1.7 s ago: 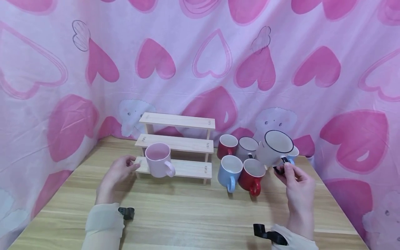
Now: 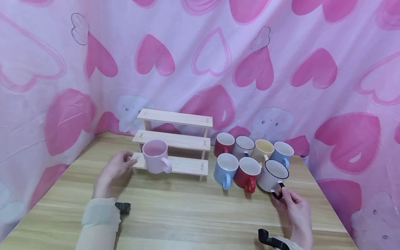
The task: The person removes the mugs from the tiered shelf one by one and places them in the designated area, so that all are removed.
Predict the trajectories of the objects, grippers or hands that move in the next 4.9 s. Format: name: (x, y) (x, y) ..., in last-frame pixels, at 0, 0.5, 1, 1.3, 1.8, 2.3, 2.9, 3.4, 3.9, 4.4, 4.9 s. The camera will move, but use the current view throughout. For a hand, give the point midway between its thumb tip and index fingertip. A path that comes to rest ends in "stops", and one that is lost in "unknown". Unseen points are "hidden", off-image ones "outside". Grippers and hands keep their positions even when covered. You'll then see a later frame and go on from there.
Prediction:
right hand: (282, 190) (278, 191) (275, 192) (276, 189) (283, 179) (234, 167) (174, 167) (163, 163) (163, 166) (160, 170) (166, 169)

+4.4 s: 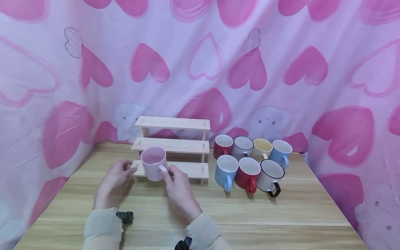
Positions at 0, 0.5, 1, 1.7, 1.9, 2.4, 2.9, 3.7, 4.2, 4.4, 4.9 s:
pink mug: (154, 164) (156, 164) (177, 157) (222, 146) (237, 145) (277, 146) (298, 156) (301, 168) (295, 176) stops
right hand: (161, 175) (166, 174) (187, 168) (233, 158) (249, 158) (290, 159) (309, 170) (309, 181) (306, 189) (305, 190) (302, 189)

